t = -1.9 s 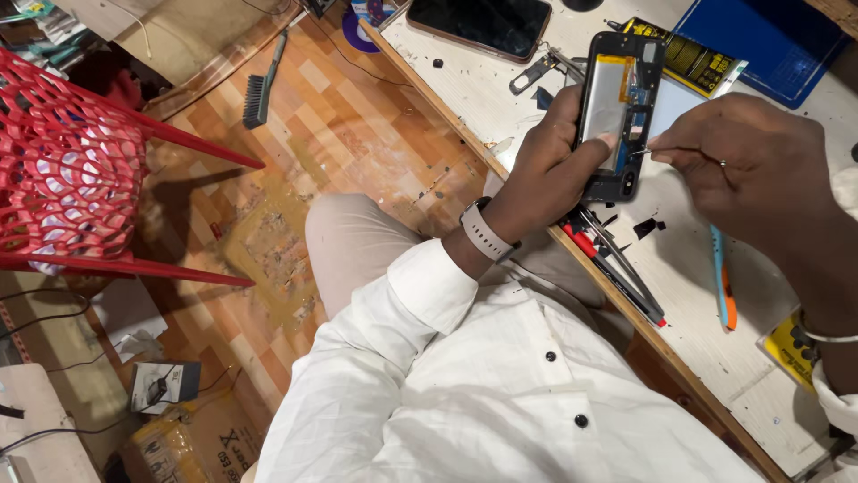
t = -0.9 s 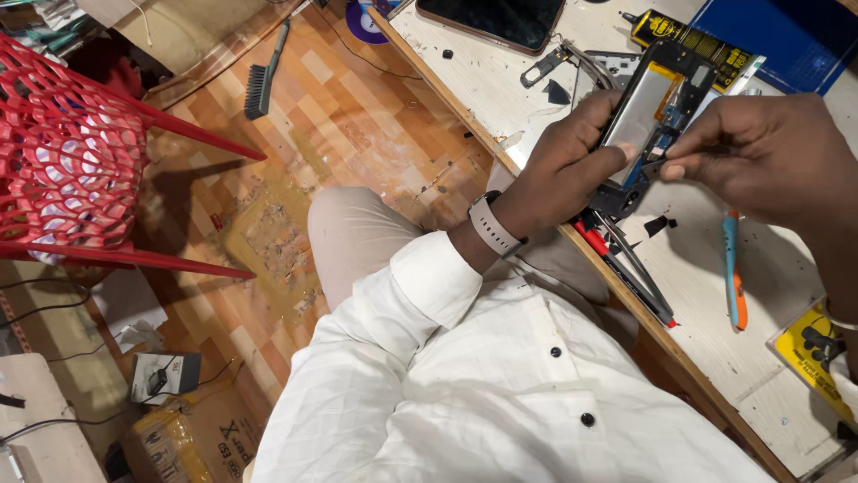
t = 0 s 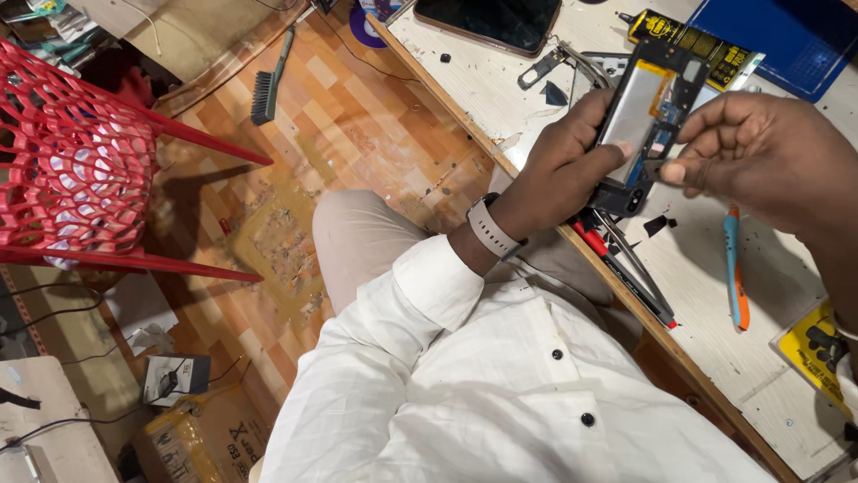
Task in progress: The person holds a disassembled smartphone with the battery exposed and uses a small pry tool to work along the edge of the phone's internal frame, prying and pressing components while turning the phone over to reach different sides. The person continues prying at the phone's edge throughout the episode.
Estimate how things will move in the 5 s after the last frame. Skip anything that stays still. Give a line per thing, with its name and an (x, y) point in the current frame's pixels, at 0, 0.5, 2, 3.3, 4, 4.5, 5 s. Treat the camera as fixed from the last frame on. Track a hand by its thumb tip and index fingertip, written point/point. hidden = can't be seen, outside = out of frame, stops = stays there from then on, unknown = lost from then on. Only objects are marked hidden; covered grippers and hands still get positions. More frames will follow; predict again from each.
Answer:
opened black smartphone with exposed battery: (646, 126) (634, 107) (623, 109) (639, 128) (638, 127) (642, 118) (644, 122)
flat metal pry blade: (661, 166) (672, 140) (663, 145) (646, 169) stops
left hand: (624, 149)/(641, 102) (618, 134)/(624, 90) (601, 133)/(621, 87) (607, 148)/(634, 109) (607, 147)/(633, 107) stops
right hand: (669, 172)/(677, 152) (674, 145)/(685, 140) (666, 149)/(674, 139) (652, 174)/(649, 168) (654, 171)/(652, 172) (656, 170)/(657, 154) (658, 170)/(653, 170)

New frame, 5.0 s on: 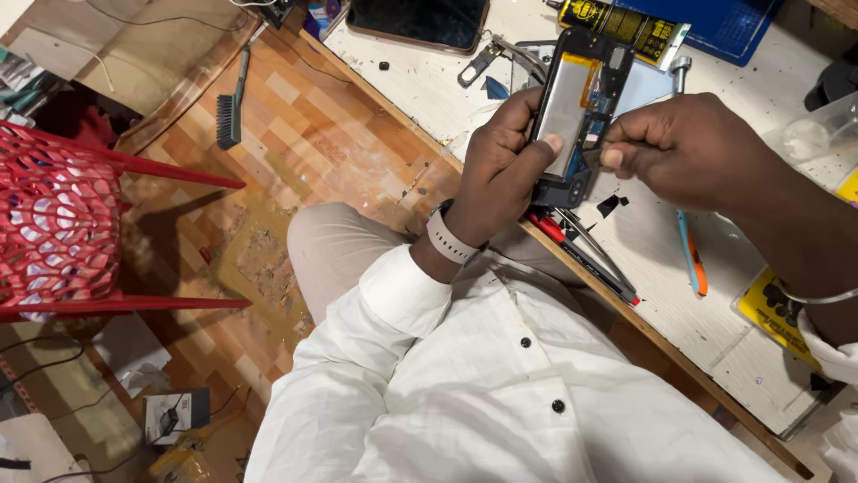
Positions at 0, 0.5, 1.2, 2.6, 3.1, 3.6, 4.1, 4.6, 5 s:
opened black smartphone with exposed battery: (579, 117) (569, 129) (570, 130) (562, 123) (561, 124) (543, 104) (540, 102) (551, 98) (532, 91)
flat metal pry blade: (601, 156) (594, 161) (593, 161) (586, 161) (587, 160) (584, 179) (608, 128) (602, 146) (608, 186)
left hand: (553, 141)/(568, 99) (548, 150)/(565, 103) (548, 152)/(567, 104) (539, 147)/(557, 103) (538, 148)/(555, 102) (526, 127)/(536, 88) (529, 125)/(533, 79) (536, 121)/(537, 79) (525, 110)/(521, 73)
right hand: (606, 158)/(603, 158) (599, 162)/(598, 168) (597, 164)/(595, 168) (589, 165)/(593, 171) (590, 165)/(593, 184) (587, 166)/(581, 180) (585, 176)/(603, 129) (593, 168)/(592, 149) (595, 209)/(590, 187)

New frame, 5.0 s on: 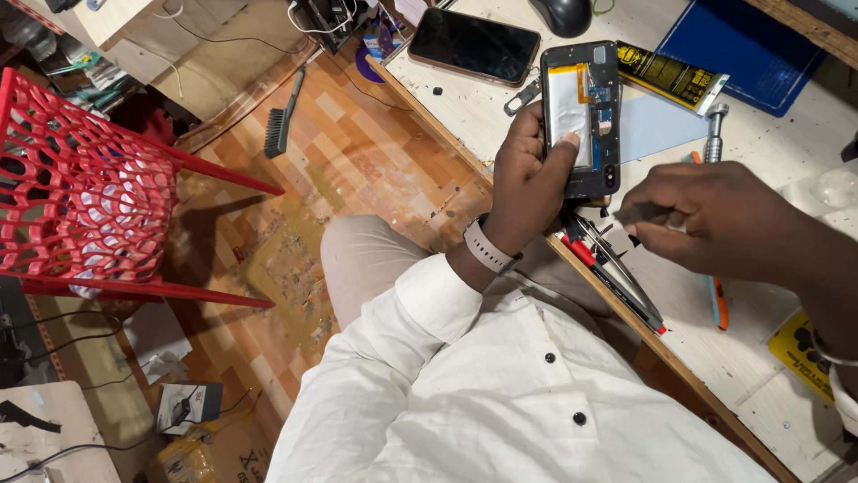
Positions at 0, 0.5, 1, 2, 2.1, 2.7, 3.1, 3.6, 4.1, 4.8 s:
opened black smartphone with exposed battery: (581, 121) (576, 125) (577, 125) (616, 142) (618, 144) (615, 142) (594, 139) (598, 145) (590, 142) (583, 138)
flat metal pry blade: (646, 213) (631, 230) (639, 188) (629, 189) (631, 191) (633, 191) (622, 188) (616, 194) stops
left hand: (573, 137)/(572, 105) (568, 148)/(570, 114) (568, 145)/(570, 113) (593, 158)/(603, 119) (593, 162)/(602, 119) (591, 159)/(603, 120) (575, 159)/(588, 121) (576, 163)/(590, 125) (572, 157)/(586, 121) (568, 155)/(579, 121)
right hand: (632, 234)/(628, 213) (635, 246)/(635, 230) (639, 201)/(632, 189) (641, 194)/(637, 180) (638, 195)/(636, 184) (640, 195)/(640, 190) (629, 197)/(635, 184) (624, 195)/(626, 194) (626, 193)/(627, 194) (619, 195)/(616, 208)

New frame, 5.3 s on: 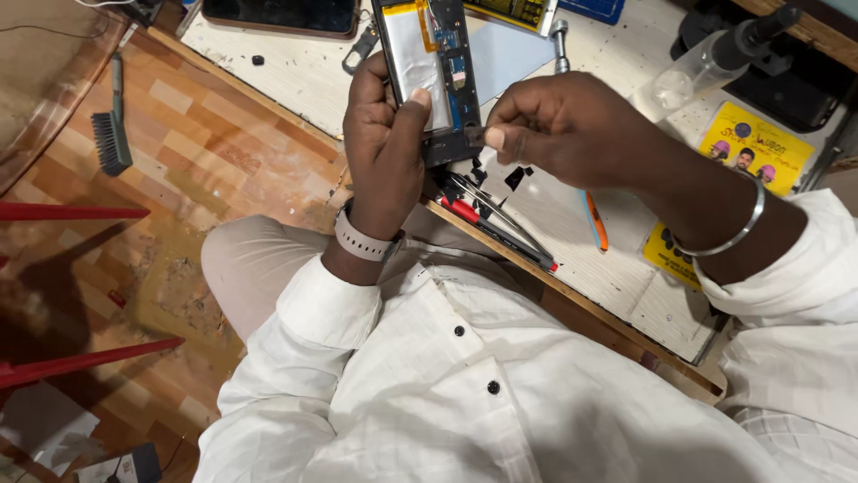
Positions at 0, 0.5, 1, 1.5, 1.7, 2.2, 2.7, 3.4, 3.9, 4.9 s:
opened black smartphone with exposed battery: (426, 70) (424, 67) (413, 62) (396, 78) (392, 80) (420, 72) (432, 73) (437, 75) (438, 81) (434, 87)
flat metal pry blade: (484, 136) (488, 120) (492, 98) (515, 70) (501, 101) (502, 76) (517, 64) (507, 76) (504, 88) (504, 86)
left hand: (421, 97)/(415, 58) (385, 76)/(404, 54) (399, 73)/(389, 34) (411, 98)/(400, 67) (401, 90)/(372, 45) (384, 112)/(383, 34) (401, 98)/(400, 27) (412, 118)/(404, 45) stops
right hand: (491, 142)/(494, 147) (496, 126)/(493, 114) (502, 116)/(501, 102) (512, 90)/(529, 75) (499, 113)/(519, 108) (504, 85)/(513, 81) (517, 74)/(539, 68) (507, 95)/(519, 83) (519, 85)/(516, 98) (519, 81)/(518, 93)

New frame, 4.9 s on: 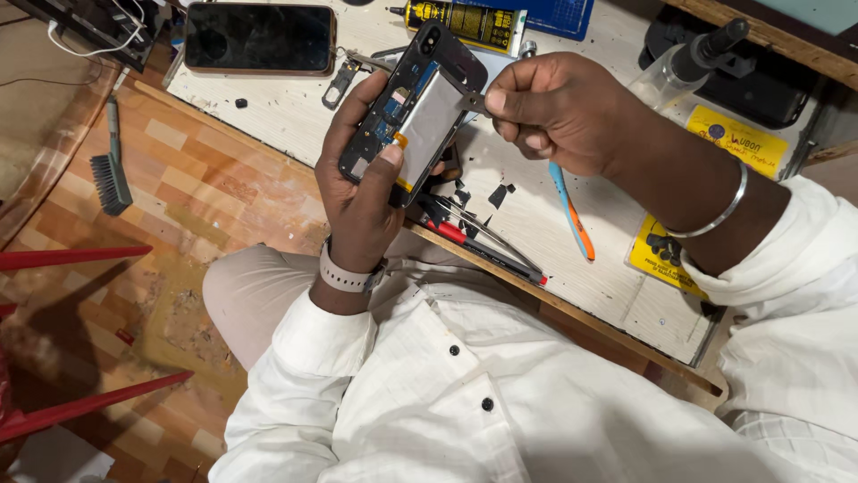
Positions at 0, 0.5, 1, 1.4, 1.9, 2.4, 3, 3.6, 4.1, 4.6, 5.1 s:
opened black smartphone with exposed battery: (413, 113) (409, 108) (410, 107) (410, 107) (412, 107) (412, 107) (416, 119) (413, 119) (383, 135) (363, 138) (368, 139)
flat metal pry blade: (483, 105) (473, 94) (470, 89) (471, 90) (473, 89) (473, 86) (479, 75) (514, 62) (509, 67) (491, 157) (472, 155)
left hand: (394, 148)/(380, 79) (391, 145)/(375, 75) (393, 147)/(374, 78) (393, 147)/(374, 77) (396, 146)/(376, 76) (396, 147)/(378, 80) (398, 152)/(386, 86) (395, 154)/(381, 84) (363, 167)/(353, 100) (338, 171)/(330, 102) (350, 173)/(334, 106)
right hand: (497, 100)/(497, 110) (486, 96)/(484, 107) (479, 95)/(479, 103) (477, 94)/(479, 102) (478, 95)/(483, 100) (481, 90)/(482, 98) (488, 78)/(491, 82) (478, 105)/(494, 65) (493, 96)/(498, 100) (494, 176)/(485, 159) (477, 127)/(472, 135)

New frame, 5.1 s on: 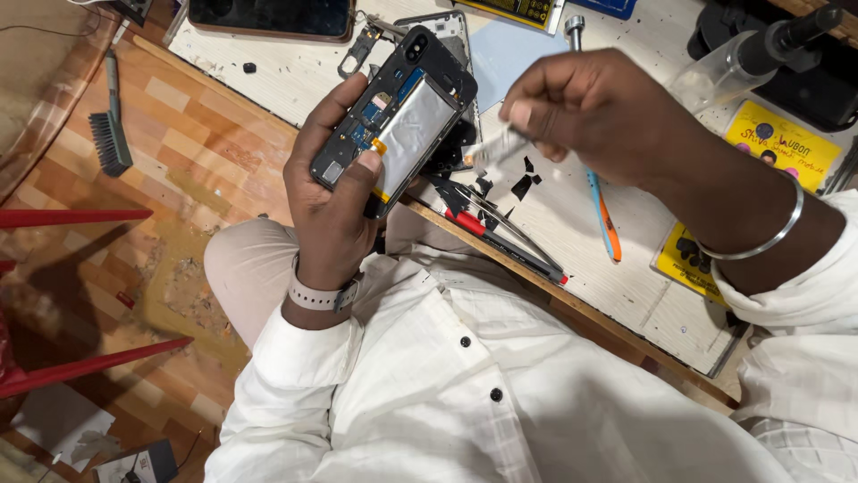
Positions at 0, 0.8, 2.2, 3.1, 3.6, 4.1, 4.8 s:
opened black smartphone with exposed battery: (394, 121) (418, 85) (452, 157) (447, 164) (442, 174) (441, 181) (441, 165)
flat metal pry blade: (504, 144) (521, 66) (521, 78) (515, 92) (498, 102) (502, 114) (507, 102)
left hand: (373, 158)/(358, 81) (395, 109)/(380, 30) (454, 135)/(459, 93) (453, 145)/(465, 106) (448, 157)/(460, 123) (450, 164)/(470, 120) (446, 143)/(456, 108)
right hand: (512, 113)/(505, 121) (531, 84)/(520, 54) (507, 89)/(505, 73) (504, 98)/(505, 89) (500, 110)/(505, 109) (506, 121)/(504, 124) (507, 119)/(506, 104)

